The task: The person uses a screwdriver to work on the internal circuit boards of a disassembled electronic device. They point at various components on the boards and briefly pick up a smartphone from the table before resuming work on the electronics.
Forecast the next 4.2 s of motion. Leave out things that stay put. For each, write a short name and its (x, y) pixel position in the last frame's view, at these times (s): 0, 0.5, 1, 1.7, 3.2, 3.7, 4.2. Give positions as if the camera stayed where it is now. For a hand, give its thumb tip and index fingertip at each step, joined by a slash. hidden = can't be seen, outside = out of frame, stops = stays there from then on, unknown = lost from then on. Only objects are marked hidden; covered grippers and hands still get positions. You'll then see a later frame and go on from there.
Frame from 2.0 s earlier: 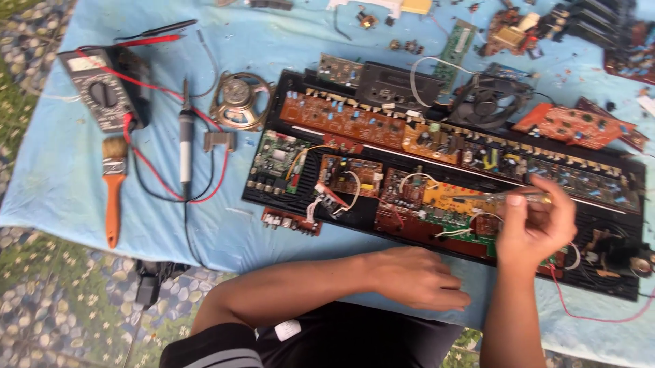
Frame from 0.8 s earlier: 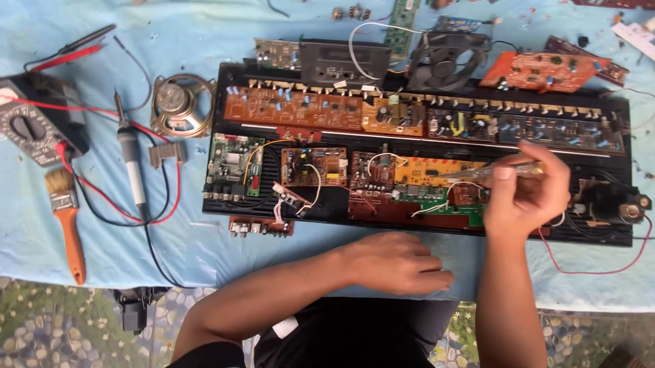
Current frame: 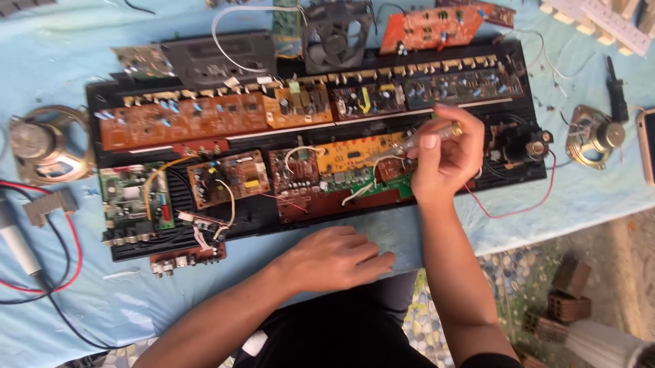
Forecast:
clear-handled tester screwdriver: (420, 140) (426, 145) (500, 207) (480, 217) (482, 220) (477, 215) (483, 221)
left hand: (380, 262)/(386, 261) (387, 264)/(382, 259) (393, 258)/(398, 252) (399, 246)/(402, 233) (395, 255)/(395, 240) stops
right hand: (431, 132)/(441, 109) (444, 138)/(453, 118) (540, 217)/(546, 199) (506, 224)/(506, 221) (500, 223)/(502, 216) (497, 218)/(497, 208) (513, 228)/(506, 221)

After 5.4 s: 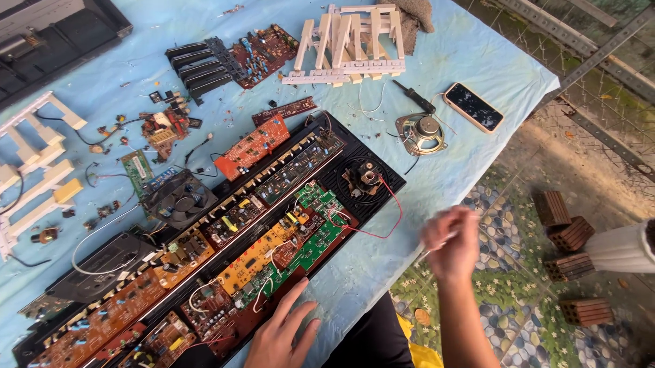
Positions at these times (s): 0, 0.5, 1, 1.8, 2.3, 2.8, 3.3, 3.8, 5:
clear-handled tester screwdriver: (442, 239) (514, 140) (508, 130) (506, 124) (505, 124) (503, 125) (502, 126) (503, 126) (510, 151)
right hand: (471, 212)/(449, 219) (509, 139)/(508, 122) (502, 128)/(500, 127) (479, 131)/(516, 94) (478, 130)/(512, 98) (478, 131)/(508, 102) (479, 132)/(508, 102) (480, 132)/(508, 103) (510, 132)/(508, 130)

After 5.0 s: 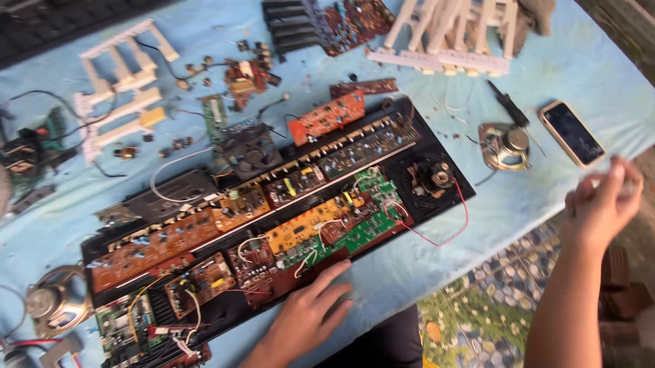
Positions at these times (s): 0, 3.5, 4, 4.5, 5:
clear-handled tester screwdriver: (609, 188) (383, 227) stops
right hand: (617, 167)/(615, 165) (386, 229)/(423, 206) stops

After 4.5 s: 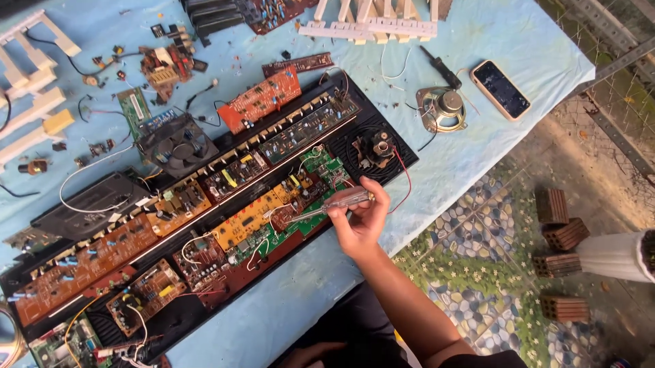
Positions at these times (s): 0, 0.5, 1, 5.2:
right hand: (335, 212)/(365, 184) (335, 211)/(363, 184) (335, 212)/(363, 184) (350, 212)/(377, 192)

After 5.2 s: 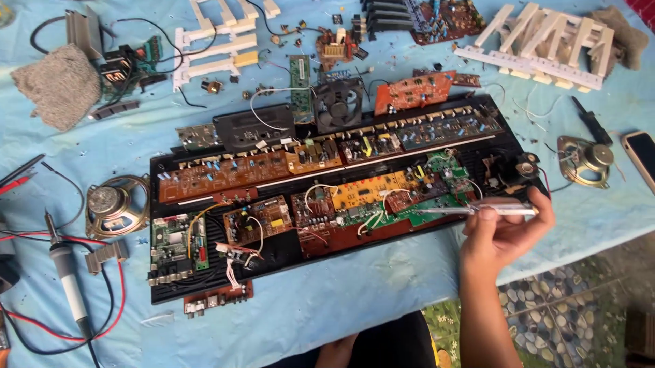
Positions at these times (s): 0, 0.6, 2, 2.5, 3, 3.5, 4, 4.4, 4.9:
clear-handled tester screwdriver: (475, 210) (478, 213) (472, 209) (466, 209) (458, 209) (431, 216) (429, 222) stops
right hand: (491, 209)/(531, 197) (489, 208)/(525, 195) (484, 206)/(520, 191) (476, 208)/(509, 191) (474, 206)/(505, 181) (437, 217)/(461, 193) (442, 222)/(451, 205) (442, 223)/(446, 213) (443, 220)/(443, 212)

